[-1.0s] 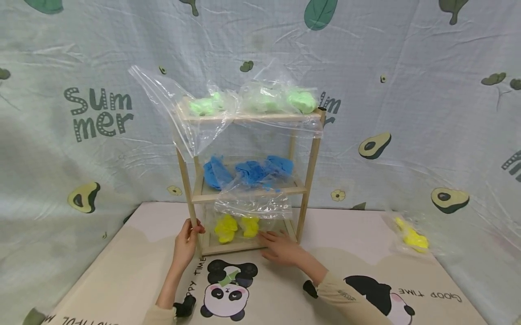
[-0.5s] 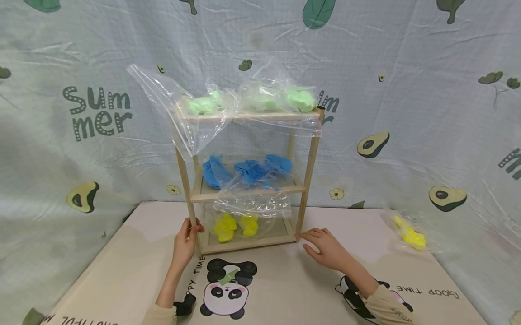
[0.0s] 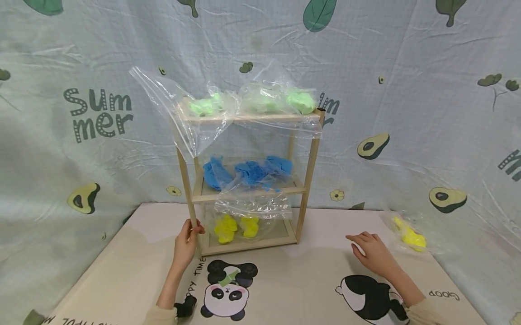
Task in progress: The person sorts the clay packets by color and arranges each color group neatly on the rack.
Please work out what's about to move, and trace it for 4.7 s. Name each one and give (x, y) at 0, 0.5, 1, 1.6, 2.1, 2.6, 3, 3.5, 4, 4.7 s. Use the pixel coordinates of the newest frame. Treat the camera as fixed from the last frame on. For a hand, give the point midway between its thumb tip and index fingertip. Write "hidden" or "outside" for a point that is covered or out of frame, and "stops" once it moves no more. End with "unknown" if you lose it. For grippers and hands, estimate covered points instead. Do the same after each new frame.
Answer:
yellow clay packet in clear bag: (410, 236) (410, 236) (410, 236) (406, 232) (404, 232) (401, 239) (396, 243) (390, 246) (376, 248) (346, 251)
right hand: (345, 242) (378, 239) (398, 234) (396, 238) (396, 242) (395, 247) (392, 253) (387, 255) (371, 257) (342, 262)

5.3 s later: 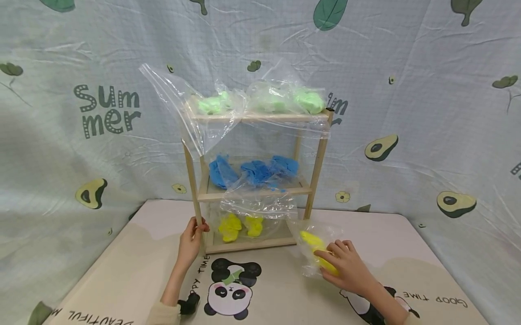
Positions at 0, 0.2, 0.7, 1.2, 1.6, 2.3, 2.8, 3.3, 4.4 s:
yellow clay packet in clear bag: (318, 250) (308, 248) (286, 238) (277, 229) (275, 225) (276, 223) (277, 225) stops
right hand: (312, 260) (302, 257) (279, 244) (267, 228) (267, 222) (271, 222) (271, 225) (271, 229) (274, 235)

